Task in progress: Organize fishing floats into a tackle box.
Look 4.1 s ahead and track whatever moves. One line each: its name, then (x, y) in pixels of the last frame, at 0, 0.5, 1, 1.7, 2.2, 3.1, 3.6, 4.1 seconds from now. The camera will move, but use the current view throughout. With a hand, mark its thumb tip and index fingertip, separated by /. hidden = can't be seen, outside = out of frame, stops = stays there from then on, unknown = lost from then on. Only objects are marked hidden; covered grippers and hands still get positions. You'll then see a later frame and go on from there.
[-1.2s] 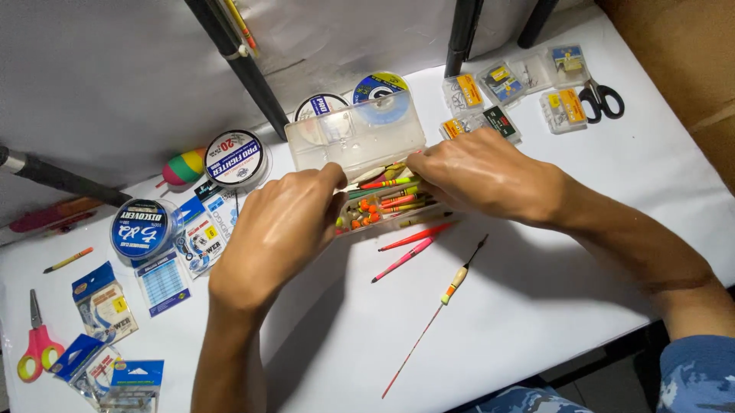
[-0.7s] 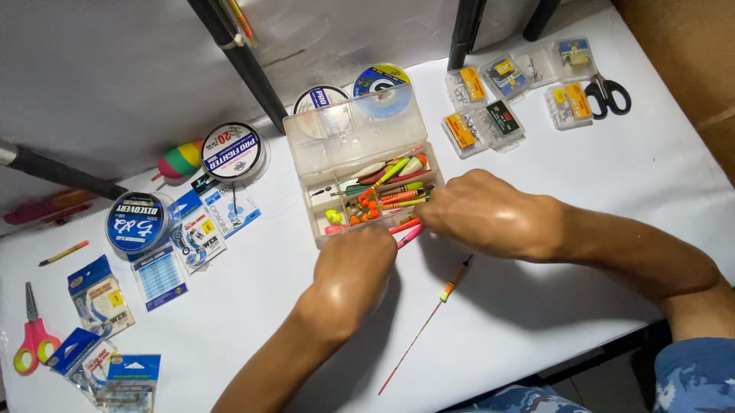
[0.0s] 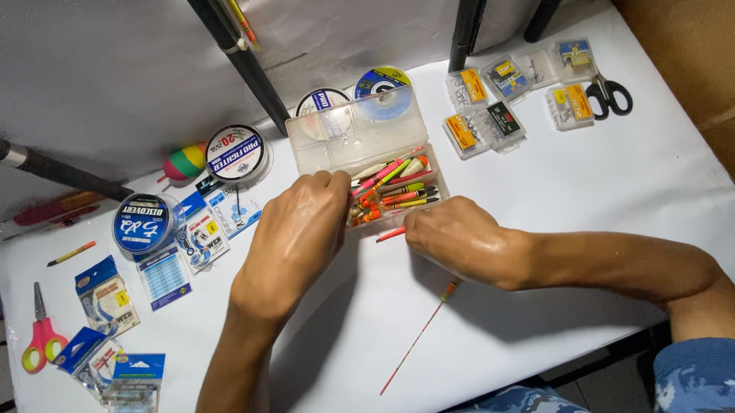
red fishing float: (402, 232) (406, 239) (384, 178) (405, 176) (405, 176) hidden hidden hidden
yellow float with black tip: hidden hidden (426, 220) (445, 208) (432, 193) hidden hidden hidden
long cream float with thin red antenna: (450, 288) (450, 288) (450, 288) (454, 289) (431, 301) (363, 177) hidden hidden
left hand: (324, 215)/(335, 201) (334, 211)/(343, 207) (373, 262)/(382, 257) (433, 231)/(423, 211) (393, 215)/(397, 208) (305, 184)/(294, 181) (327, 234)/(319, 233) (345, 232)/(318, 183)
right hand: (434, 231)/(433, 244) (441, 234)/(431, 243) (421, 176)/(418, 171) (485, 261)/(488, 270) (459, 278)/(453, 286) (383, 172)/(375, 162) (377, 243)/(337, 162) (378, 225)/(349, 176)

